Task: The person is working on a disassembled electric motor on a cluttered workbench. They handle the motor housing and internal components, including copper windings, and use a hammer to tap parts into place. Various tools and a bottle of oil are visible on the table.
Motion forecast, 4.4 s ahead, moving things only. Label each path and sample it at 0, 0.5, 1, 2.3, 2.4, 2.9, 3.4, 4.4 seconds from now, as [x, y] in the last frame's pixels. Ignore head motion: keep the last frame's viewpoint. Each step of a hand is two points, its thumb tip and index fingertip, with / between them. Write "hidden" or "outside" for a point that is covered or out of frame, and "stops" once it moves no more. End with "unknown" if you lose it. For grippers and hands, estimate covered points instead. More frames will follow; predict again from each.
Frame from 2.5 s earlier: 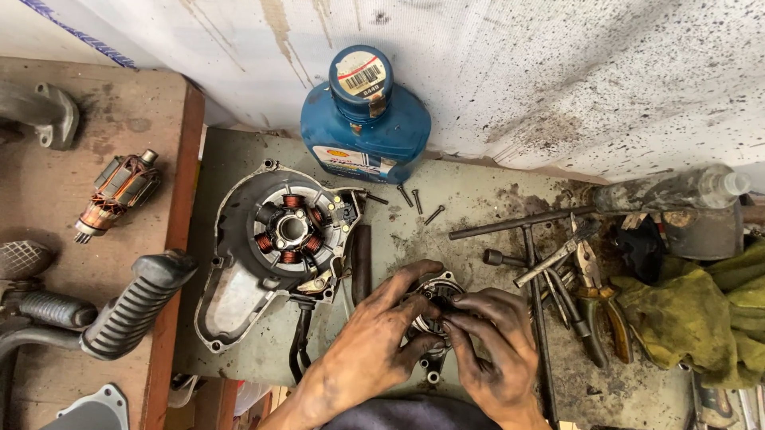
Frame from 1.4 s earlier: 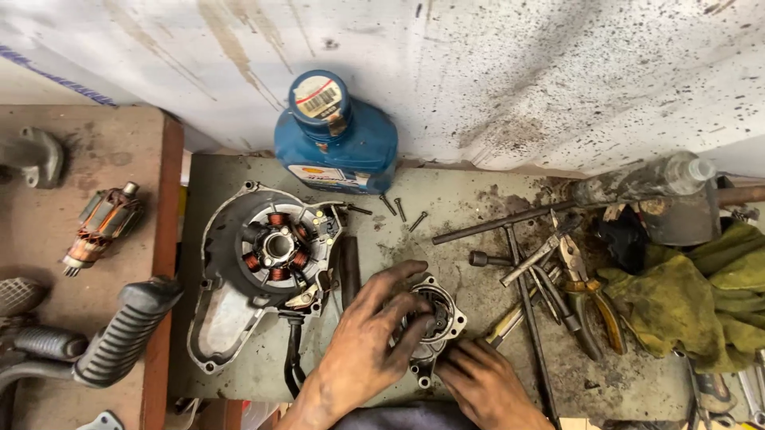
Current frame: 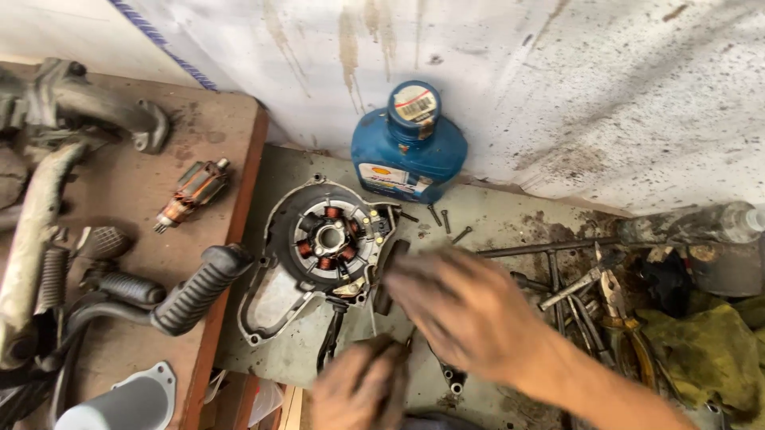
copper-wound motor armature: [194, 193] [194, 193] [194, 193] [194, 193] [194, 193] [196, 202] [361, 278] [516, 351]
grey metal motor housing: [449, 364] [449, 364] [449, 364] [449, 364] [449, 364] [449, 364] [449, 364] [473, 337]
left hand: [399, 361]/[400, 346] [188, 265]/[38, 237] [172, 238]/[90, 172] [150, 246]/[122, 220] [146, 241]/[125, 221] [140, 243]/[121, 220] [292, 315]/[255, 282] [467, 338]/[425, 287]
right hand: [405, 305]/[392, 279] [258, 234]/[245, 161] [249, 214]/[240, 158] [254, 208]/[232, 139] [253, 210]/[227, 141] [229, 187]/[227, 154] [440, 269]/[430, 217] [574, 382]/[579, 354]

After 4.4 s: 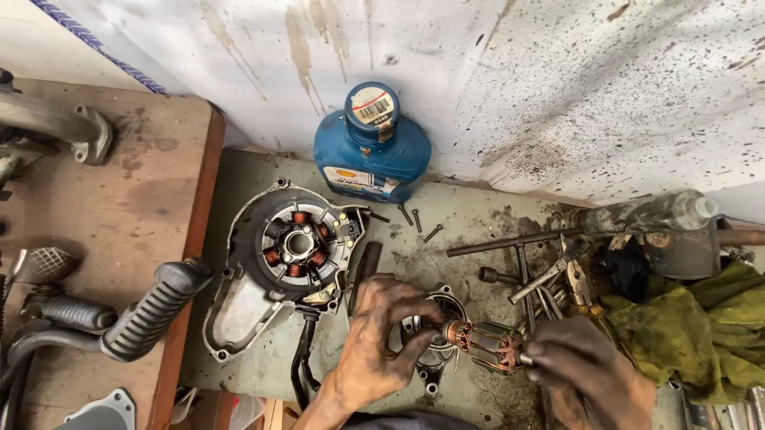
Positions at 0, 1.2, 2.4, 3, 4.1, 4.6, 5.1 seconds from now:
copper-wound motor armature: [483, 342] [468, 307] [447, 318] [441, 322] [458, 309] [477, 294] [465, 304]
grey metal motor housing: [435, 334] [436, 328] [429, 332] [429, 331] [444, 320] [463, 316] [458, 317]
left hand: [436, 332]/[386, 288] [443, 338]/[450, 284] [429, 332]/[440, 304] [416, 329]/[433, 302] [453, 351]/[441, 272] [477, 334]/[443, 274] [472, 337]/[439, 276]
right hand: [538, 367]/[541, 340] [515, 308]/[489, 273] [490, 339]/[464, 311] [488, 352]/[453, 320] [492, 318]/[479, 290] [505, 309]/[501, 269] [512, 332]/[475, 296]

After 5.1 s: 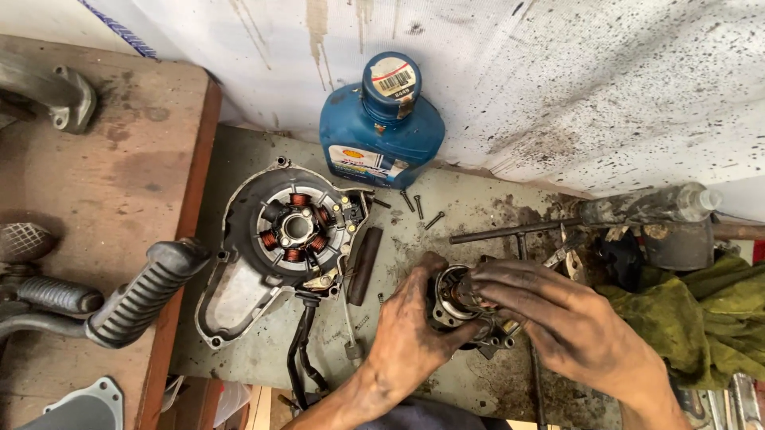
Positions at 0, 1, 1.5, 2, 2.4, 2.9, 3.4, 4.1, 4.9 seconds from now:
copper-wound motor armature: [475, 293] [469, 319] [484, 341] [485, 354] [481, 357] [482, 332] [486, 349] [496, 332] [470, 318]
grey metal motor housing: [460, 307] [444, 316] [451, 314] [451, 313] [447, 318] [445, 314] [430, 331] [423, 317] [407, 307]
left hand: [476, 327]/[444, 264] [463, 348]/[440, 286] [470, 354]/[445, 280] [461, 359]/[428, 280] [461, 364]/[427, 284] [465, 357]/[435, 275] [457, 371]/[417, 285] [450, 358]/[390, 282] [440, 340]/[402, 273]
right hand: [518, 322]/[484, 285] [477, 353]/[470, 305] [505, 373]/[501, 333] [517, 369]/[501, 336] [514, 356]/[497, 334] [513, 343]/[504, 315] [526, 367]/[508, 335] [488, 362]/[517, 309] [514, 347]/[521, 332]

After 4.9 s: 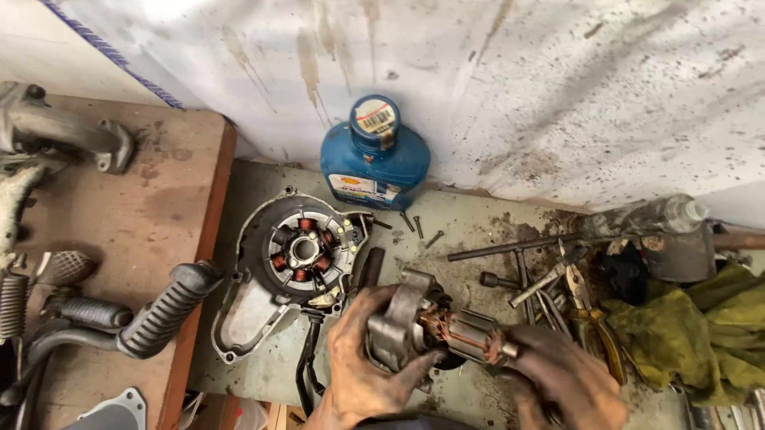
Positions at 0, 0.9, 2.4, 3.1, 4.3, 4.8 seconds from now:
copper-wound motor armature: [469, 334] [468, 345] [438, 367] [413, 318] [633, 293] [679, 314]
grey metal motor housing: [405, 322] [428, 334] [456, 371] [438, 334] [608, 320] [656, 335]
olive green rag: [688, 332] [688, 332] outside [644, 345] [637, 356] [637, 356]
rubber mallet with wooden handle: [681, 253] [681, 253] [681, 253] [681, 253] [681, 253] [617, 256]
left hand: [437, 355]/[399, 291] [438, 370]/[406, 301] [440, 394]/[455, 338] [434, 349]/[438, 297] [638, 335]/[640, 283] [666, 356]/[701, 314]
right hand: [512, 362]/[518, 347] [488, 369]/[499, 344] [742, 357]/outside [624, 406]/[633, 371] [742, 295]/[751, 257] [682, 266]/[666, 244]

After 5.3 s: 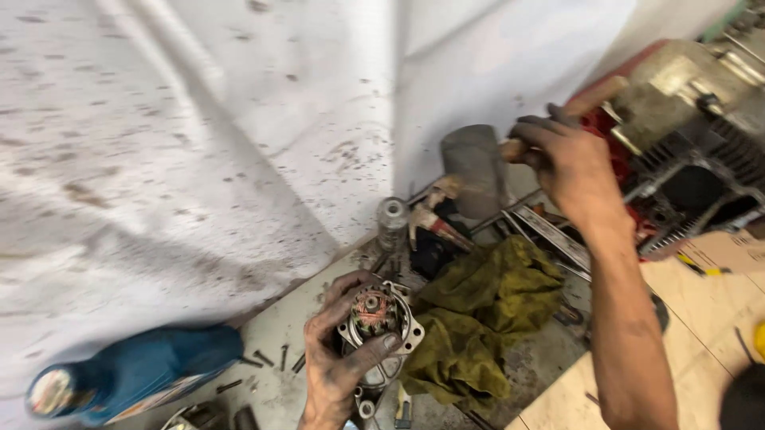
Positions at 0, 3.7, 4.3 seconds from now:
copper-wound motor armature: [373, 311] [280, 395] [314, 426]
grey metal motor housing: [380, 344] [351, 402] outside
rubber mallet with wooden handle: [478, 171] hidden [532, 225]
left hand: [393, 345]/[384, 295] outside/[383, 406] outside/[314, 395]

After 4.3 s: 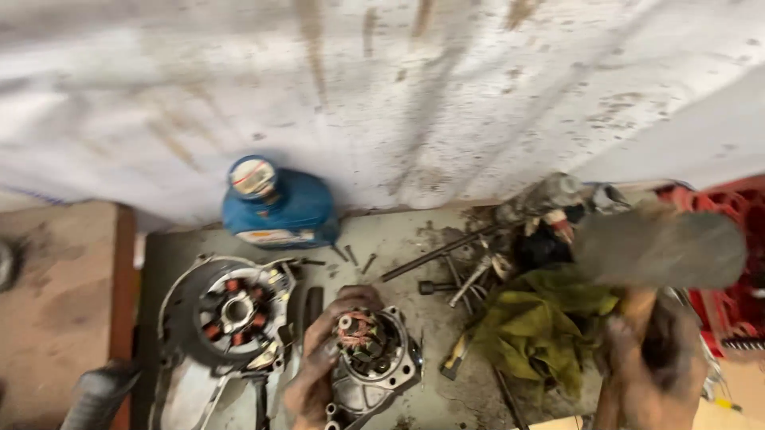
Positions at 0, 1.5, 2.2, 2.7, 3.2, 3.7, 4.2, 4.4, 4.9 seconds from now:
copper-wound motor armature: [357, 333] [325, 319] [354, 294] [339, 291] [341, 295] [339, 296] [330, 300] [330, 302] [334, 306]
grey metal motor housing: [374, 368] [388, 341] [412, 307] [400, 303] [403, 305] [402, 305] [394, 313] [394, 314] [399, 319]
rubber mallet with wooden handle: [657, 251] [621, 236] stops
left hand: [330, 354]/[365, 308] [387, 362]/[365, 273] [421, 325]/[404, 259] [413, 326]/[386, 247] [420, 336]/[389, 251] [412, 336]/[384, 251] [403, 340]/[384, 257] [408, 345]/[386, 259] [412, 353]/[390, 262]
right hand: [612, 325]/[632, 299] [433, 345]/[428, 328] [462, 312]/[458, 294] [449, 307]/[443, 292] [456, 307]/[451, 296] [462, 298]/[449, 318] [444, 327]/[447, 305] [448, 324]/[447, 305] [446, 337]/[452, 310]

